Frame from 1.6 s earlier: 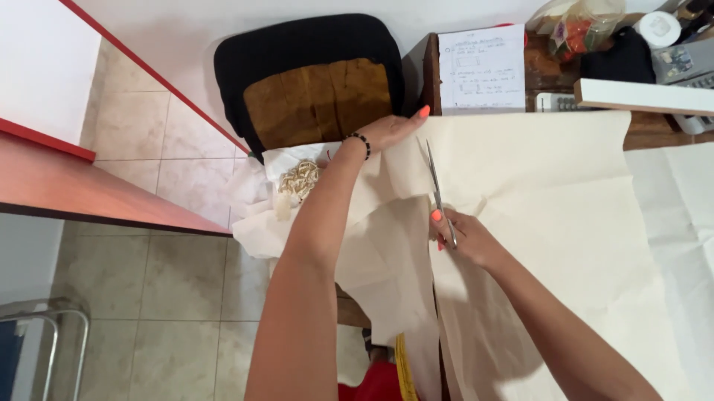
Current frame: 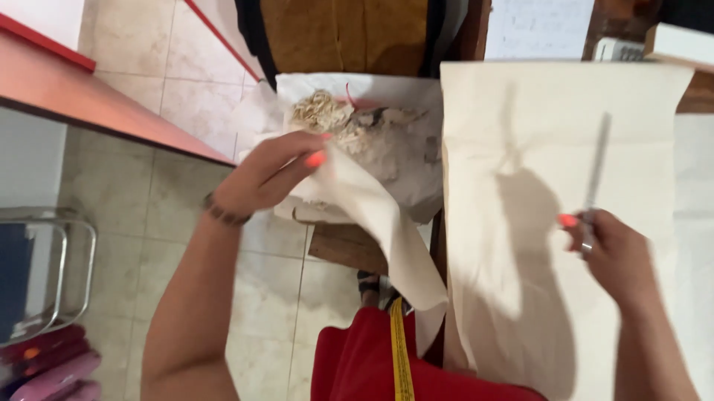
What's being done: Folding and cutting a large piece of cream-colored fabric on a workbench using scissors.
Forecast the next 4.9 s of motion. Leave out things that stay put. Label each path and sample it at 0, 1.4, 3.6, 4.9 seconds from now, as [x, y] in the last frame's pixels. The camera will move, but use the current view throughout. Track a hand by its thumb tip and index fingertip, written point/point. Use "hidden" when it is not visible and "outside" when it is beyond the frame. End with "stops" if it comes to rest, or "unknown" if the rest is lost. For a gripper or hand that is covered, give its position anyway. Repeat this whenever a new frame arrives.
metal scissors: [595, 192] outside stops
cream fabric offcut: [385, 228] outside hidden hidden
left hand: [318, 157]/[320, 161] outside unknown
right hand: [575, 224]/[567, 230] outside outside outside

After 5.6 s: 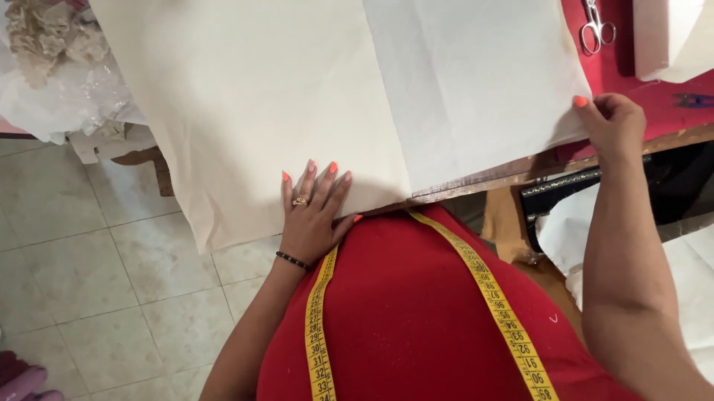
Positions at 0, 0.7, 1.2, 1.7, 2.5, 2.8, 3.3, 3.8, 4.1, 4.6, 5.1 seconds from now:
large cream fabric panel: [262, 100] [262, 100] [260, 108] [272, 119] [263, 82] [250, 70] [285, 31] [287, 78] [293, 99] [307, 115] [305, 114]
thin white fabric sheet: [474, 84] [466, 84] [466, 84] [466, 84] [466, 46] [455, 56] [454, 53] [494, 92] [499, 59] stops
left hand: [361, 213]/[350, 174] [363, 212]/[353, 173] [341, 196]/[335, 164] [320, 179]/[338, 154] [343, 196]/[355, 181] [317, 200]/[333, 180] [322, 195]/[342, 179] [312, 212]/[316, 188] [319, 211]/[316, 185] [266, 221]/[261, 197] [209, 211]/[213, 201]
right hand: [580, 98]/[587, 110] [464, 144]/[465, 138] [374, 171]/[369, 169] [403, 194]/[396, 184] [476, 152]/[464, 142] [579, 113]/[568, 106] [583, 169]/[576, 154] [616, 177]/[623, 158] [424, 141]/[433, 130] [395, 152]/[400, 160] [398, 127]/[413, 143]

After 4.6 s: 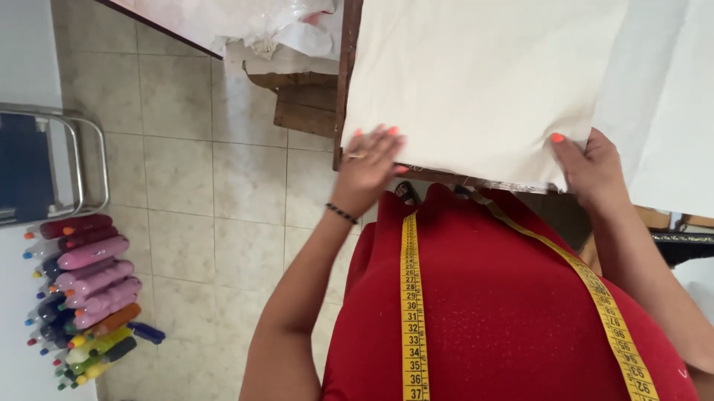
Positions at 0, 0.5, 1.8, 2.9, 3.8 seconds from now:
large cream fabric panel: [480, 72] [489, 66] outside [495, 0] outside
left hand: [398, 165]/[403, 140] [353, 136]/[361, 129] [386, 56]/[378, 27] outside outside
right hand: [554, 137]/[556, 147] [594, 103]/[605, 125] [587, 70]/[599, 65] [608, 1]/outside [607, 1]/outside

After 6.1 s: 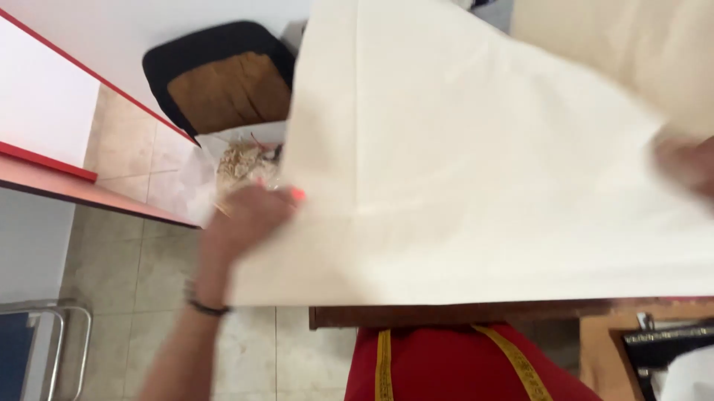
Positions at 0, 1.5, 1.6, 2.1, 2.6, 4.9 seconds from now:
large cream fabric panel: [446, 184] [435, 344] stops
thin white fabric sheet: [558, 123] [473, 204] [466, 203] [499, 197] [478, 163] [507, 204]
left hand: [286, 210]/[286, 199] [351, 268]/[353, 257] [364, 272]/[363, 263] [456, 244]/[477, 261] [460, 185]/[479, 189] [355, 203]/[336, 173]
right hand: [610, 228]/[595, 221] [530, 301]/[545, 307] [526, 304]/[535, 303] [579, 240]/[595, 249] unknown

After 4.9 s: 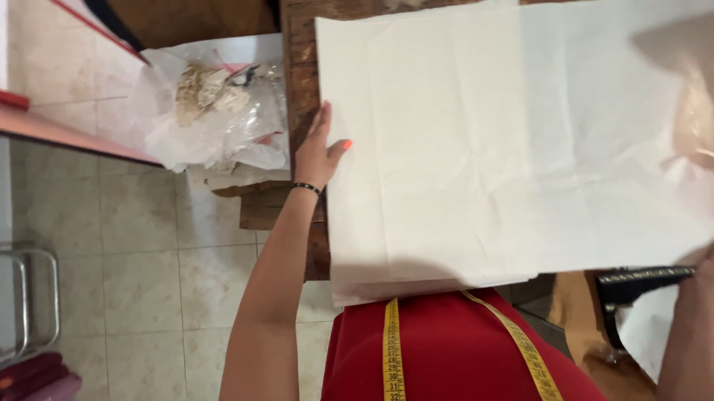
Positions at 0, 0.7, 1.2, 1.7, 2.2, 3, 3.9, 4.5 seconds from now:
large cream fabric panel: [424, 287] [424, 287] [424, 287] [424, 287] [428, 281] [434, 269] [420, 274] [415, 275]
thin white fabric sheet: [513, 145] [516, 153] [518, 144] [524, 146] [516, 180] stops
left hand: [348, 140]/[326, 102] [337, 118]/[332, 93] [337, 120]/[325, 89] [342, 117]/[329, 87] [331, 222]/[321, 202] [342, 277]/[357, 259] [323, 259]/[340, 248] [312, 286]/[312, 273]
right hand: outside/[698, 203] [699, 183]/[708, 193] outside outside [584, 222]/[589, 211] [543, 255]/[541, 259] [513, 274]/[512, 277] [511, 287]/[513, 283]

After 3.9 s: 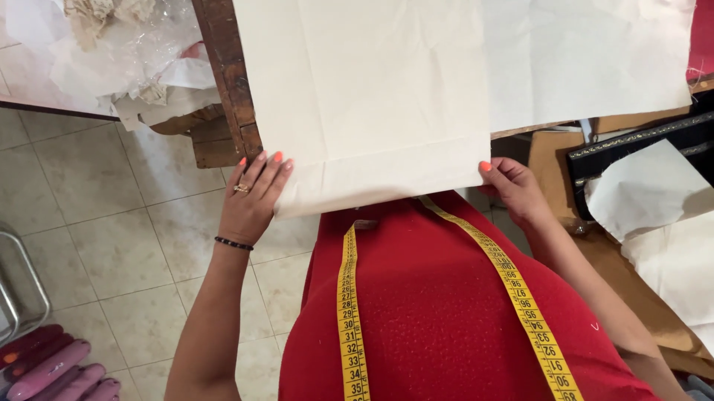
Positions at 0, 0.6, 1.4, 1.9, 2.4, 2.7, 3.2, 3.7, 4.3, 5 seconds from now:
metal scissors: hidden hidden hidden outside outside outside outside [687, 86] [613, 129] [581, 114]
large cream fabric panel: [385, 178] [380, 180] [377, 183] [413, 163] [413, 163] [413, 163] [413, 163] [451, 87] [468, 77] [479, 93]
thin white fabric sheet: [474, 56] [474, 56] outside outside outside outside outside outside stops
left hand: [276, 177]/[293, 162] [274, 209]/[270, 196] [407, 189]/[415, 193] [576, 56]/[540, 22] outside outside [646, 56]/[653, 22] [525, 118]/[488, 109] [541, 106]/[523, 100] [549, 111]/[528, 108]
right hand: [481, 164]/[481, 167] [480, 177]/[482, 174] [642, 6]/outside [639, 37]/outside outside outside [711, 130]/[693, 125] outside/[679, 114] [651, 150]/[642, 152] [591, 132]/[603, 137]

